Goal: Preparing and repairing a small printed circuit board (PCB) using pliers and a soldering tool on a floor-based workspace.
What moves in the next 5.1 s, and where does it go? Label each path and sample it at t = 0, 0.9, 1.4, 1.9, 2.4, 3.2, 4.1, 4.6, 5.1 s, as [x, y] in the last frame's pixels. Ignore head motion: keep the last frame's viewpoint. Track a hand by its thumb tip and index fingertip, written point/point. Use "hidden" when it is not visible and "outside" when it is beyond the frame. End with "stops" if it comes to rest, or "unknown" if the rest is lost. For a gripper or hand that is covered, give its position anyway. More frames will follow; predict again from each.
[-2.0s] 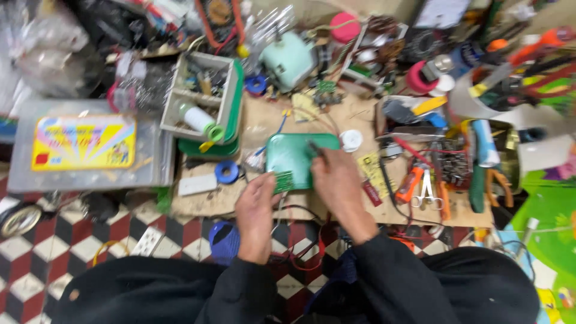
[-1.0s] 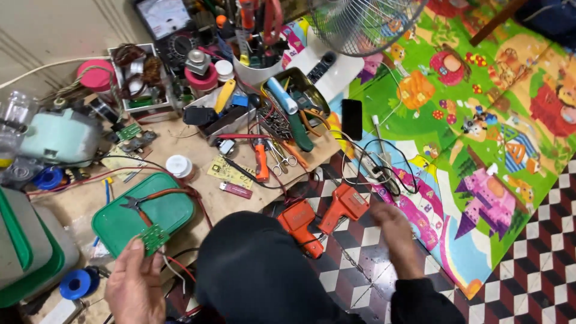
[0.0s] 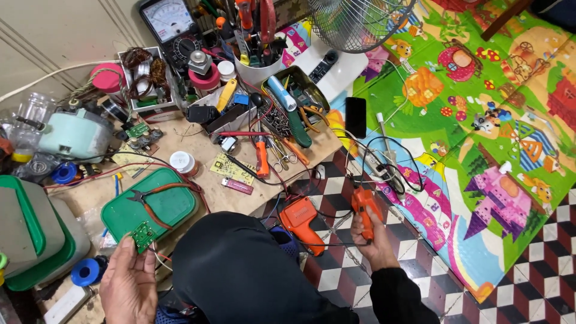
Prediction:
orange soldering gun: [365, 209] [387, 142] [330, 117] [252, 116] [236, 213] [227, 229] stops
left hand: [125, 245]/[131, 237] [133, 244]/[139, 236] [133, 245]/[141, 235] [132, 246]/[141, 235] [136, 247]/[143, 235] [139, 243]/[144, 234] [137, 238]/[138, 232] [135, 243]/[139, 233] [131, 242]/[133, 235]
right hand: [369, 208]/[362, 213] [349, 156]/[352, 146] [298, 135]/[304, 137] [216, 156]/[226, 142] [223, 247]/[225, 205] [217, 261]/[214, 221] [215, 257]/[209, 226] [221, 257]/[215, 222] [218, 259]/[213, 221]

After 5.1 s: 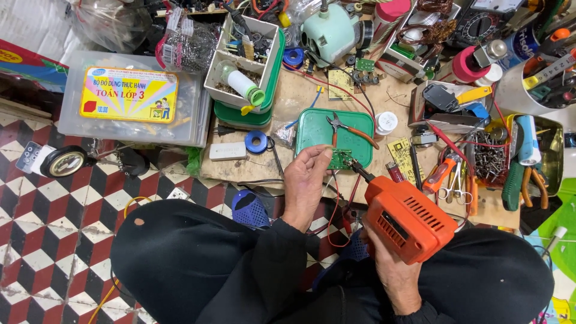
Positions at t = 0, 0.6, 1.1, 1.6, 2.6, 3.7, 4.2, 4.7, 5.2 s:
right hand: [366, 227]/[394, 199] [366, 226]/[395, 198] [366, 226]/[396, 198] [367, 226]/[399, 198] [369, 225]/[403, 197] [372, 226]/[409, 200] [373, 224]/[411, 198] [374, 225]/[414, 199] [376, 224]/[417, 198]

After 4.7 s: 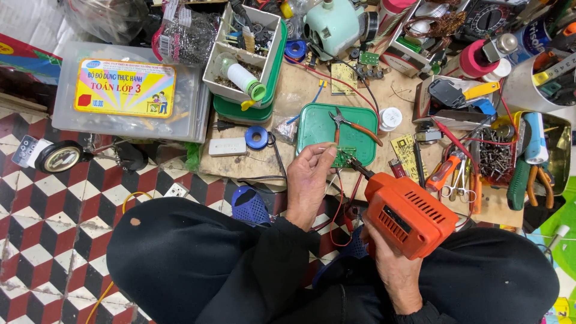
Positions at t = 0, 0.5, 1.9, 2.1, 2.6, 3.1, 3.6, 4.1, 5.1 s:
orange soldering gun: [409, 214] [408, 214] [429, 217] [428, 219] [423, 221] [420, 222] [425, 225] stops
right hand: [376, 220]/[417, 194] [378, 219]/[420, 192] [384, 220]/[386, 209] [381, 222]/[395, 204] [378, 225]/[380, 215] [377, 230]/[413, 202] [379, 230]/[408, 203] [379, 229]/[402, 204] [380, 228]/[387, 212]

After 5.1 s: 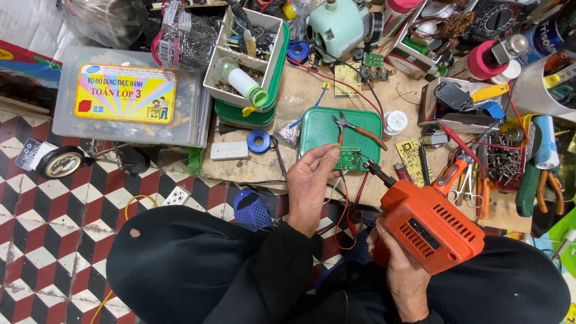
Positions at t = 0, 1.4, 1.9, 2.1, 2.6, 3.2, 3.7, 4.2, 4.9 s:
small green circuit board with wires: [348, 158] [354, 158] [335, 151] [342, 157] [389, 174] [404, 192] [379, 184] [355, 187] [354, 190]
orange soldering gun: [430, 225] [556, 268] outside outside outside hidden hidden hidden hidden
left hand: [335, 155]/[336, 148] [340, 159]/[341, 151] [325, 149]/[325, 145] [333, 154]/[332, 150] [383, 170]/[380, 160] [398, 173]/[400, 170] [356, 180]/[357, 168] [360, 195]/[363, 186] [355, 194]/[358, 189]
right hand: [382, 228]/[389, 212] [475, 251]/[473, 233] outside outside [433, 317]/[422, 309] [442, 184]/[428, 172] [391, 193]/[387, 189] [364, 201]/[360, 200] [362, 206]/[355, 204]

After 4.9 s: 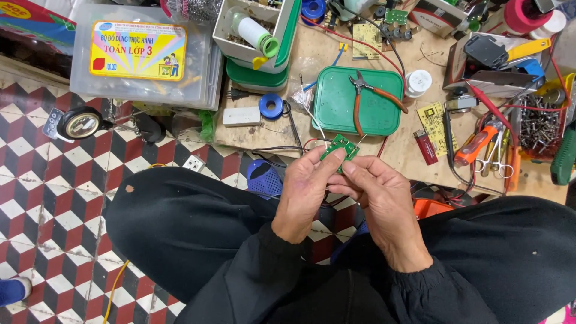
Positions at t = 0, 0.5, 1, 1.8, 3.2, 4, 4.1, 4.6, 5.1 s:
small green circuit board with wires: [340, 150] [340, 150] [338, 153] [336, 152] [333, 153] [330, 156] stops
left hand: [340, 153]/[346, 149] [342, 153]/[346, 149] [339, 151]/[346, 152] [341, 152]/[345, 158] [342, 158]/[341, 165] [340, 151]/[342, 157] [341, 151]/[342, 156] [342, 158]/[338, 151] [345, 162]/[340, 147]
right hand: [348, 166]/[343, 165] [348, 164]/[343, 166] [347, 167]/[342, 168] [343, 162]/[341, 168] [344, 166]/[341, 170] [340, 169]/[340, 174] [340, 169]/[339, 174] [368, 147]/[372, 137] [353, 153]/[359, 127]

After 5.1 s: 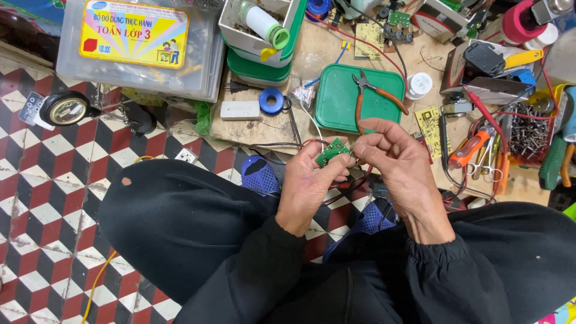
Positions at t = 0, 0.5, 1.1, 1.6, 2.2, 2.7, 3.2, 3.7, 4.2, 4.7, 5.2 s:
small green circuit board with wires: [332, 153] [333, 153] [335, 154] [336, 154] [323, 142] [314, 129] [328, 130] [332, 131] [334, 130] [334, 131] [334, 126]
orange-handled cutting pliers: [370, 93] [370, 93] [370, 93] [370, 93] [370, 93] [377, 105] [378, 138] [369, 144] [366, 143] stops
left hand: [347, 157]/[342, 141] [349, 157]/[343, 142] [350, 159]/[345, 142] [350, 159]/[345, 142] [339, 143]/[332, 133] [328, 129]/[319, 124] [342, 129]/[331, 119] [348, 131]/[338, 117] [350, 132]/[341, 116] stops
right hand: [356, 148]/[363, 122] [358, 150]/[367, 120] [355, 155]/[367, 118] [356, 155]/[369, 117] [376, 120]/[388, 102] [374, 111]/[381, 103] [382, 150]/[370, 121] [368, 156]/[359, 130] [366, 157]/[361, 131] [367, 151]/[367, 129] [366, 148]/[363, 132]

